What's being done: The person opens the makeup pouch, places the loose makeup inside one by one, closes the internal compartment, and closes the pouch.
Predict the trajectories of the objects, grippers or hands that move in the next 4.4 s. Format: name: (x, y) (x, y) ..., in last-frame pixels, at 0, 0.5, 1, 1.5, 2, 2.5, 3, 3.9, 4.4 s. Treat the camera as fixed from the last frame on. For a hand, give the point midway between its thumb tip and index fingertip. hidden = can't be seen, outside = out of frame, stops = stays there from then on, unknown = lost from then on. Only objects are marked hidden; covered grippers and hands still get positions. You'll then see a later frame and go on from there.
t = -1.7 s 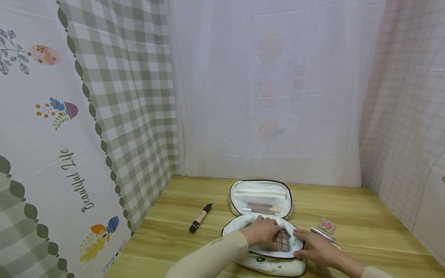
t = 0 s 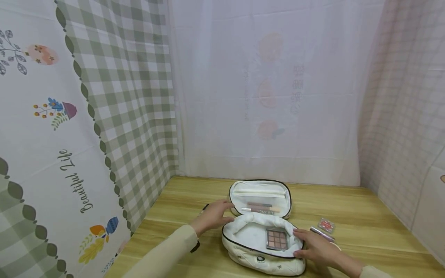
left hand: (239, 215) (219, 209) (205, 210) (204, 216) (203, 221) (202, 226) (202, 224) (203, 210) (210, 209)

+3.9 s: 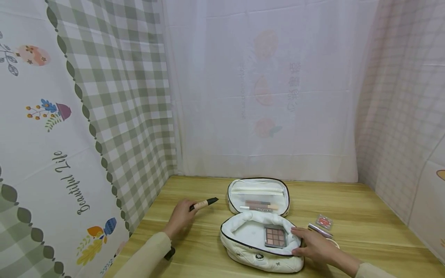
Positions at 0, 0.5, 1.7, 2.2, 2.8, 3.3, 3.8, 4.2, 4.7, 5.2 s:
beige foundation tube with black cap: (202, 204) (210, 203) (240, 210) (252, 223) (260, 241) (260, 246) stops
left hand: (202, 209) (209, 208) (238, 214) (250, 225) (257, 241) (255, 248) (257, 245) (251, 233) (239, 234) (236, 234)

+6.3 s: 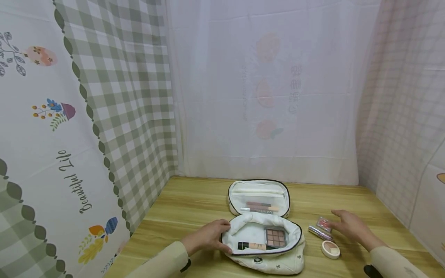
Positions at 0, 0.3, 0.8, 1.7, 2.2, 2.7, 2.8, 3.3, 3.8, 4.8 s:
small square pink blush compact: (324, 224) (324, 224) (325, 223) (326, 222) (322, 214) (306, 208) (302, 208) (281, 213) (267, 222) (259, 231)
right hand: (336, 219) (335, 222) (333, 223) (332, 225) (330, 216) (312, 211) (309, 211) (286, 215) (271, 224) (264, 234)

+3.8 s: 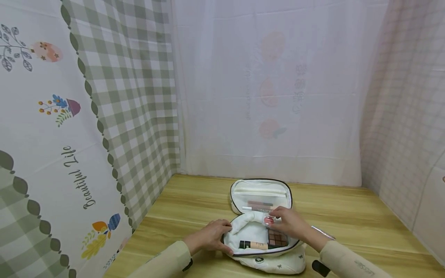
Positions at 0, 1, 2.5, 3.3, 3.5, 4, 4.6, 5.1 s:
small square pink blush compact: (269, 221) (261, 230) stops
right hand: (273, 224) (266, 233) (274, 223) (304, 227) (313, 228) (328, 236) (337, 244) (335, 248)

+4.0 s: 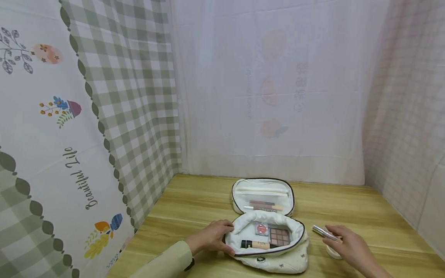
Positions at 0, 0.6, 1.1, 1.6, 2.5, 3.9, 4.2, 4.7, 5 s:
round white powder compact: (334, 251) (336, 249) (336, 249) (336, 249) (332, 249) (326, 235) (323, 233) (321, 228) (319, 227)
right hand: (330, 236) (339, 243) (338, 247) (336, 250) (334, 250) (329, 237) (326, 235) (323, 231) (321, 229)

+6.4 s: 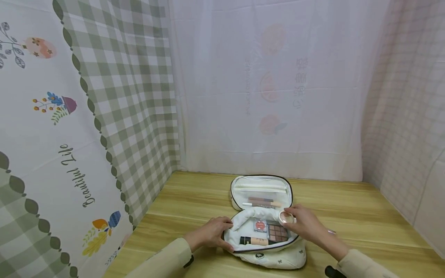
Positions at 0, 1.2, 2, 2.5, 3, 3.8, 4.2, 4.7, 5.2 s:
round white powder compact: (287, 218) (261, 222) (249, 224) stops
right hand: (289, 221) (263, 226) (254, 231) (248, 230) (247, 227) (257, 214) (271, 204) (304, 201) (328, 214)

